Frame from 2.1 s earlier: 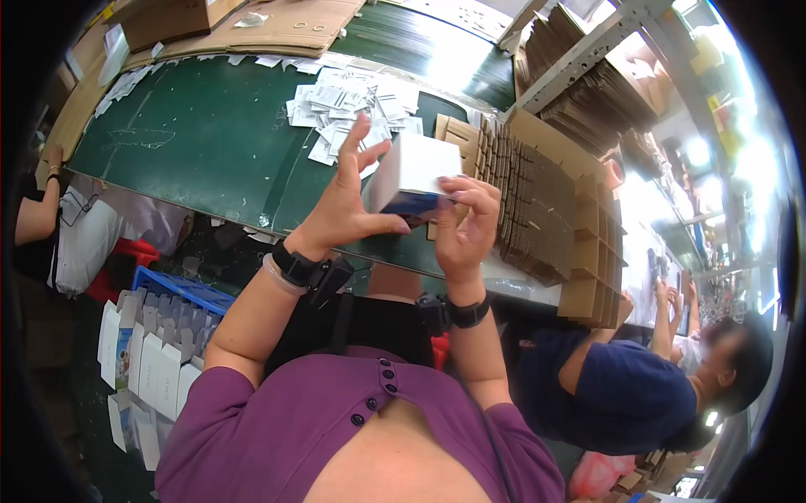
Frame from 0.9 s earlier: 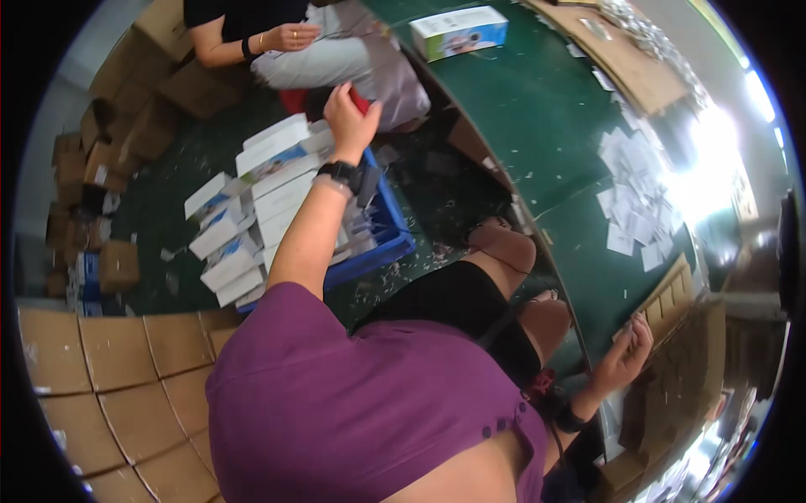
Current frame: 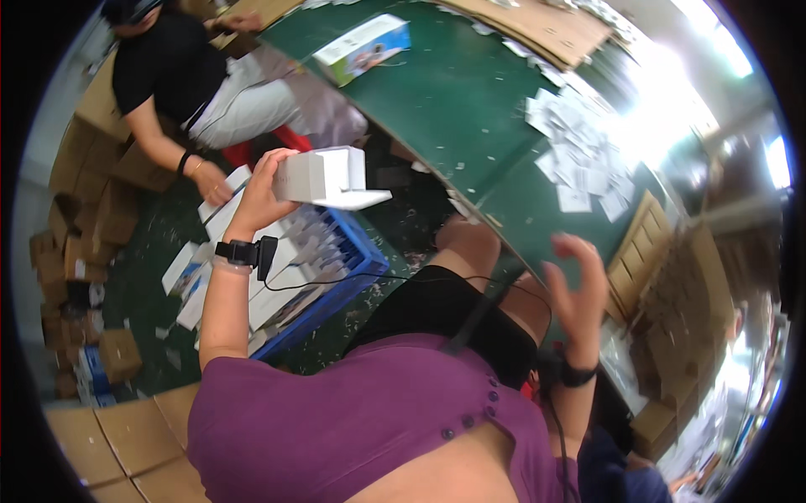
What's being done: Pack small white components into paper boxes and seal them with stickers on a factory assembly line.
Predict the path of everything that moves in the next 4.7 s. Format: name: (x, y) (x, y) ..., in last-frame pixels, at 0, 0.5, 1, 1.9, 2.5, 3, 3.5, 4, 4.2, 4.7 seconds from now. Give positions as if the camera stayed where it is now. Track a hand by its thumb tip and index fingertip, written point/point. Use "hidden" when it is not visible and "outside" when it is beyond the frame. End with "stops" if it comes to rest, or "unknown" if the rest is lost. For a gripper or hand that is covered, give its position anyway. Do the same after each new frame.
blue and white product box: (317, 176) (487, 180) (522, 182) (515, 197) (519, 182) (531, 164) (551, 147) (499, 152) (479, 157) (481, 156)
white camera in plastic tray: hidden (539, 203) (593, 238) (580, 262) (588, 237) (597, 234) (609, 241) (578, 237) (579, 244) (579, 244)
left hand: (300, 197)/(296, 154) (448, 179)/(490, 133) (490, 180)/(523, 142) (492, 191)/(525, 162) (484, 164)/(532, 144) (537, 230)/(584, 184) (515, 241)/(542, 202) (509, 225)/(551, 178) (502, 230)/(539, 179) (509, 231)/(542, 179)
right hand: (548, 265)/(560, 241) (497, 277)/(498, 253) (541, 274)/(535, 244) (538, 243)/(557, 230) (583, 236)/(569, 225) (589, 233)/(574, 221) (571, 239)/(582, 234) (589, 209)/(591, 206) (568, 196)/(584, 194) (559, 203)/(572, 193)

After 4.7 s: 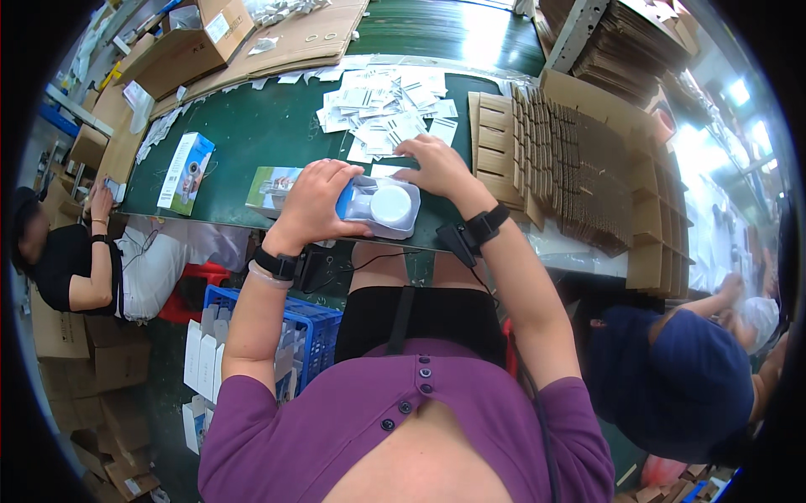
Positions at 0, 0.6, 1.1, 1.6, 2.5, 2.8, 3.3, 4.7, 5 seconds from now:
blue and white product box: (300, 194) (302, 193) (310, 191) (312, 192) (317, 186) (382, 148) (397, 137) (427, 172) (426, 173)
white camera in plastic tray: (384, 205) (384, 205) (384, 205) (384, 205) (411, 187) (402, 137) (392, 131) hidden hidden
small white printed packet: (392, 171) (407, 148) (395, 173) (381, 196) (373, 186) hidden hidden hidden hidden
left hand: (366, 229)/(360, 169) (374, 221)/(363, 164) (376, 181)/(374, 161) (363, 226)/(357, 164) (371, 219)/(360, 154) (414, 190)/(360, 118) (418, 170)/(349, 132) (410, 141)/(408, 126) (410, 140)/(407, 137)
right hand: (400, 172)/(407, 154) (420, 151)/(420, 142) (426, 168)/(426, 157) (392, 175)/(391, 171) (422, 212)/(430, 159) (437, 168)/(442, 109) (415, 181)/(444, 125) (449, 146)/(438, 120) (446, 168)/(430, 145)

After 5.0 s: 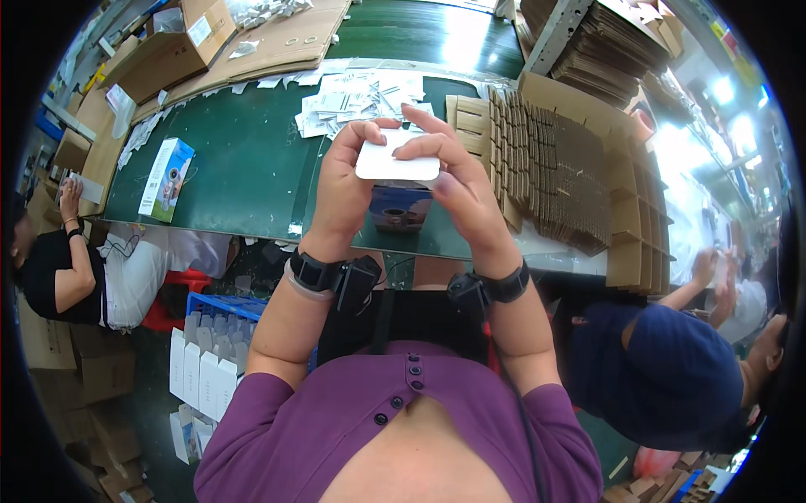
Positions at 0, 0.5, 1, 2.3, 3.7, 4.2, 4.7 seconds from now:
left hand: (385, 146)/(381, 143) (388, 187)/(385, 125) (380, 198)/(375, 179) (372, 180)/(382, 172) (374, 176)/(383, 174) (373, 178)/(383, 174) (382, 194)/(384, 177)
right hand: (420, 173)/(404, 150) (412, 179)/(398, 154) (411, 193)/(395, 182) (413, 198)/(415, 187) (402, 199)/(402, 193) (404, 200)/(402, 195) (408, 195)/(423, 182)

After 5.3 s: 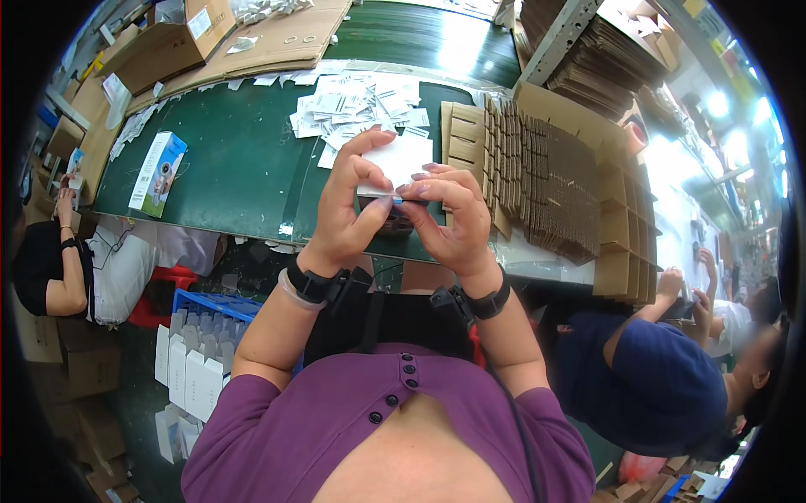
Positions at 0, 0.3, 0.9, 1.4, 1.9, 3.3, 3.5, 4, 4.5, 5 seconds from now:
blue and white product box: (395, 180) (396, 179) (397, 177) (397, 176) (409, 168) (166, 178) stops
blue and white product box: hidden hidden hidden hidden hidden hidden hidden (238, 398) (249, 385) (244, 231)
left hand: (382, 200)/(380, 181) (390, 200)/(383, 184) (393, 197)/(383, 181) (393, 196)/(383, 170) (417, 210)/(382, 137) (143, 242)/(123, 240) (157, 349)/(153, 350) (256, 402)/(225, 393) (255, 396)/(225, 387) (247, 251)/(223, 206)
right hand: (403, 201)/(418, 187) (405, 198)/(420, 187) (409, 195)/(422, 192) (413, 195)/(424, 191) (438, 182)/(447, 175) (406, 235)/(402, 225) (408, 234)/(405, 224) (406, 237)/(403, 229) (400, 241)/(398, 232) (392, 243)/(378, 224)

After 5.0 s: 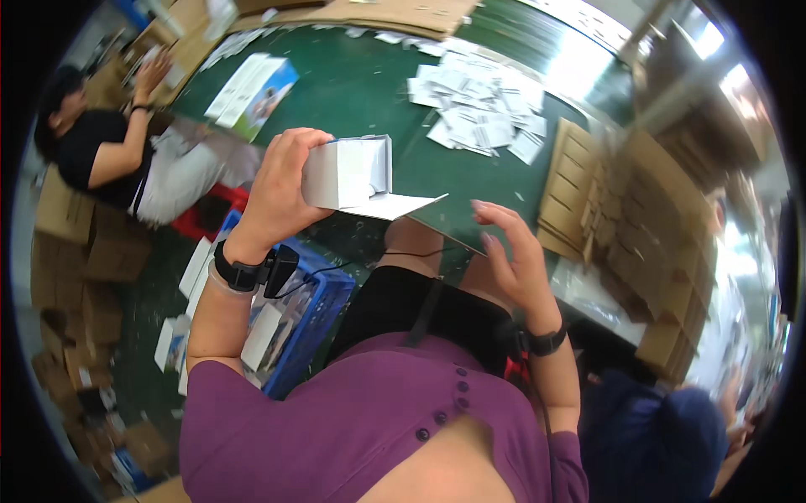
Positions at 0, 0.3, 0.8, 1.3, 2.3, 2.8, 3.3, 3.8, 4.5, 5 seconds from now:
blue and white product box: (340, 172) (412, 180) (415, 162) (417, 165) (396, 151) (405, 150) (396, 162) (408, 171) stops
white camera in plastic tray: (375, 166) (464, 198) (477, 197) (480, 203) (492, 198) (498, 196) (488, 209) (504, 205) stops
left hand: (334, 193)/(327, 139) (395, 191)/(424, 145) (409, 182)/(433, 153) (411, 186)/(433, 162) (395, 166)/(393, 124) (404, 174)/(415, 146) (435, 217)/(460, 157) (455, 220)/(482, 167) (457, 222)/(474, 178) (465, 214)/(477, 167)
right hand: (484, 238)/(479, 214) (481, 200)/(478, 179) (478, 205)/(471, 176) (475, 207)/(473, 187) (467, 204)/(482, 195) (496, 203)/(502, 194) (476, 226)/(485, 194) (500, 201)/(499, 167) (499, 148)/(502, 132) (528, 151)/(528, 140)

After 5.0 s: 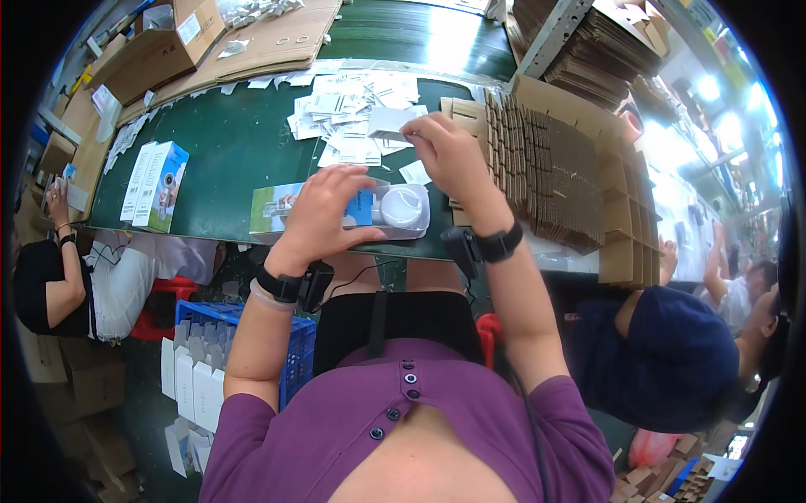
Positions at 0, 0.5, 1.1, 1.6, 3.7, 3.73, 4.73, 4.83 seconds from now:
blue and white product box: (311, 211) (309, 210) (309, 210) (309, 210) (391, 175) stops
white camera in plastic tray: (402, 210) (402, 210) (402, 210) (402, 210) (388, 159) (393, 162) hidden hidden
small white printed packet: (392, 124) (395, 164) (396, 179) (395, 202) hidden hidden hidden hidden
left hand: (375, 227)/(369, 181) (368, 173)/(376, 152) (372, 182)/(378, 155) (368, 233)/(368, 189) (333, 187)/(350, 132) (332, 185)/(355, 132) (367, 155)/(367, 143) (370, 156)/(369, 144)
right hand: (412, 145)/(408, 134) (412, 185)/(410, 175) (428, 174)/(423, 164) (419, 196)/(413, 183) (429, 164)/(411, 143) (430, 160)/(409, 143) (430, 168)/(416, 141) (424, 177)/(408, 150)

